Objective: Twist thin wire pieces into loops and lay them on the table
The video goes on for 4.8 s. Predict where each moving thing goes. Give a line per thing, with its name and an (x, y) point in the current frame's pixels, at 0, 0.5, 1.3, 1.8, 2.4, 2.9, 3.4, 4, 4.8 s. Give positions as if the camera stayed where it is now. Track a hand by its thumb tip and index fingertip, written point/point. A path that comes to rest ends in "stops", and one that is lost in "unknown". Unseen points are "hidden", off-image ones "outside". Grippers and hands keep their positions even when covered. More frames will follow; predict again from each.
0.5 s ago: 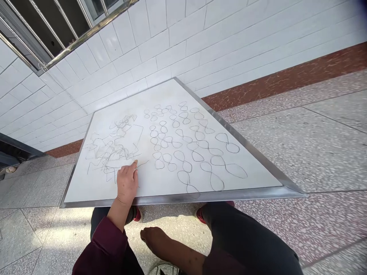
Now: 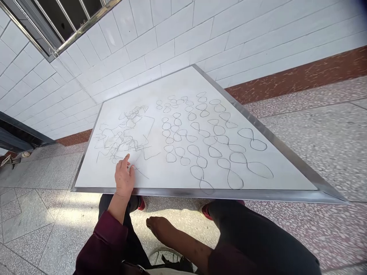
thin wire piece: hidden hidden (109, 152) (92, 170) (105, 218) (98, 222) (114, 234) (117, 237) (109, 252)
left hand: (130, 166)/(129, 155) (129, 173)/(135, 166) (106, 156)/(111, 151) (85, 171)/(90, 165) (94, 211)/(99, 202) (72, 222)/(84, 213) (103, 237)/(116, 231) (107, 236)/(115, 211) (84, 272)/(108, 234)

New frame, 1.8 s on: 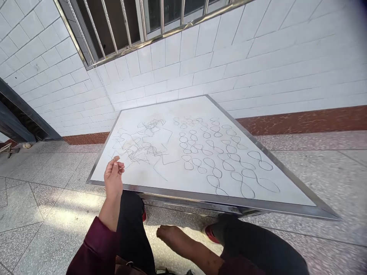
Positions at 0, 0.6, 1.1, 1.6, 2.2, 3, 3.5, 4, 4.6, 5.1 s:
thin wire piece: (121, 162) (140, 203) (134, 205) (146, 219) (149, 223) (148, 230) (154, 240) (152, 243) (151, 248) (147, 263)
left hand: (117, 161)/(119, 157) (132, 194)/(134, 188) (111, 201)/(119, 196) (135, 220)/(147, 217) (141, 219)/(146, 200) (129, 241)/(146, 215) (142, 243)/(140, 203) (142, 231)/(126, 194) (144, 239)/(133, 205) (146, 243)/(140, 215)

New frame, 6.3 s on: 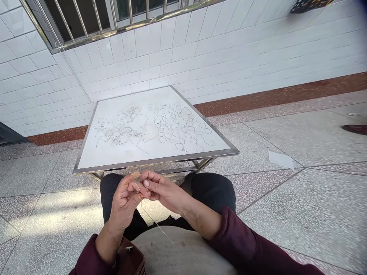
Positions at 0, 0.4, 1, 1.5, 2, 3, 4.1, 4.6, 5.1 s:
thin wire piece: (151, 218) (154, 231) (148, 218) (144, 182) (143, 183) (141, 184) (148, 197) (158, 206) (161, 209)
left hand: (141, 195)/(135, 173) (145, 197)/(142, 172) (144, 192)/(139, 170) (140, 184)/(134, 166) (140, 183)/(135, 166) (137, 181)/(137, 168) (137, 197)/(141, 188) (148, 201)/(158, 202) unknown
right hand: (143, 180)/(144, 183) (145, 179)/(148, 183) (147, 176)/(145, 180) (146, 177)/(143, 176) (153, 179)/(144, 178) (146, 181)/(146, 185) (149, 189)/(145, 177) (154, 198)/(150, 195) (154, 202)/(152, 200)

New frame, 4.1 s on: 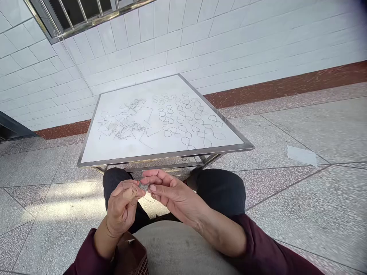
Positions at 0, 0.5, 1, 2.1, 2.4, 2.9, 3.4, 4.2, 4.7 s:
thin wire piece: (147, 195) (158, 204) (162, 208) (151, 185) (151, 188) (146, 185) (147, 185) (147, 187) (147, 189)
left hand: (137, 195)/(139, 187) (148, 199)/(158, 201) unknown
right hand: (149, 186)/(146, 173) (154, 196)/(150, 193) (154, 200)/(152, 198) (152, 177)/(153, 179) (152, 176)/(151, 177) (151, 179)/(148, 179) (149, 180)/(147, 185) (152, 182)/(147, 185) (150, 184)/(147, 183)

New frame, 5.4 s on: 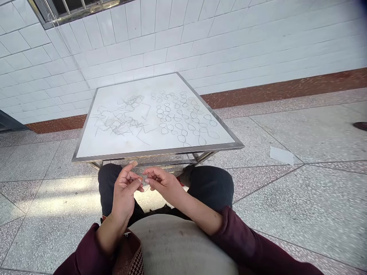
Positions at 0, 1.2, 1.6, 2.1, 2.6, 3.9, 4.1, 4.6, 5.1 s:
thin wire piece: (144, 183) (150, 191) (144, 187) stops
left hand: (142, 177)/(136, 163) (150, 186)/(141, 166) (142, 181)/(134, 164) stops
right hand: (145, 180)/(142, 175) (148, 174)/(148, 179) (145, 182)/(145, 178) (145, 185)/(142, 182) (146, 180)/(146, 178) (146, 180)/(146, 182) stops

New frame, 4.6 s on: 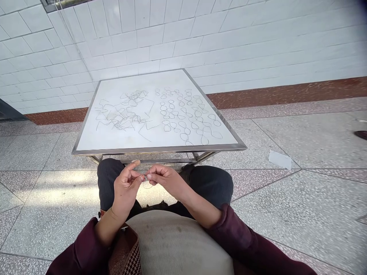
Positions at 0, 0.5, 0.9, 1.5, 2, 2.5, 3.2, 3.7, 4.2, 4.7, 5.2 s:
thin wire piece: (147, 182) (147, 181) (146, 180) (148, 181) (149, 177) (149, 178) (149, 176) (147, 176) (147, 175) (146, 174) (145, 172)
right hand: (146, 174)/(148, 178) (146, 174)/(148, 177) (146, 174)/(147, 178) (148, 174)/(148, 177) (150, 169)/(151, 172) (150, 168)/(151, 171) (151, 167)/(152, 169) (148, 171)/(151, 170) (147, 172)/(150, 170) (146, 171)/(148, 170) (144, 174)/(145, 169)

